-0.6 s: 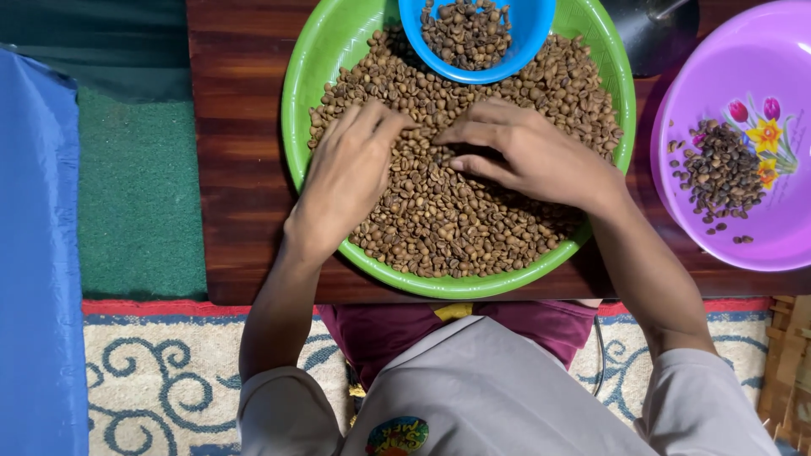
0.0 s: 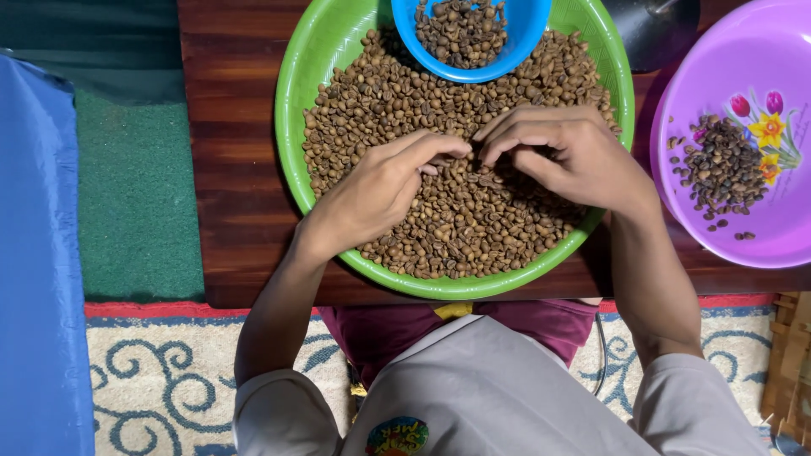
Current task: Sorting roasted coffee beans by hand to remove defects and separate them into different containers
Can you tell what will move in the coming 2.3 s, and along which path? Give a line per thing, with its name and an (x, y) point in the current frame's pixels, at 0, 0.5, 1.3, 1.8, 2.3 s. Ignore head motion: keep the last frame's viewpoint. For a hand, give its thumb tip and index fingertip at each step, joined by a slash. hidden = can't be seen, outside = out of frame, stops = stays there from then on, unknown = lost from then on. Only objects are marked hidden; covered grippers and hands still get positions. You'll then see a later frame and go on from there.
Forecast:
left hand: (415, 164)/(470, 150) (407, 156)/(457, 128) (431, 165)/(449, 124) (428, 155)/(444, 129) (434, 155)/(448, 135)
right hand: (504, 145)/(485, 165) (500, 146)/(479, 156) (470, 175)/(469, 159) (472, 164)/(481, 148) (474, 164)/(479, 150)

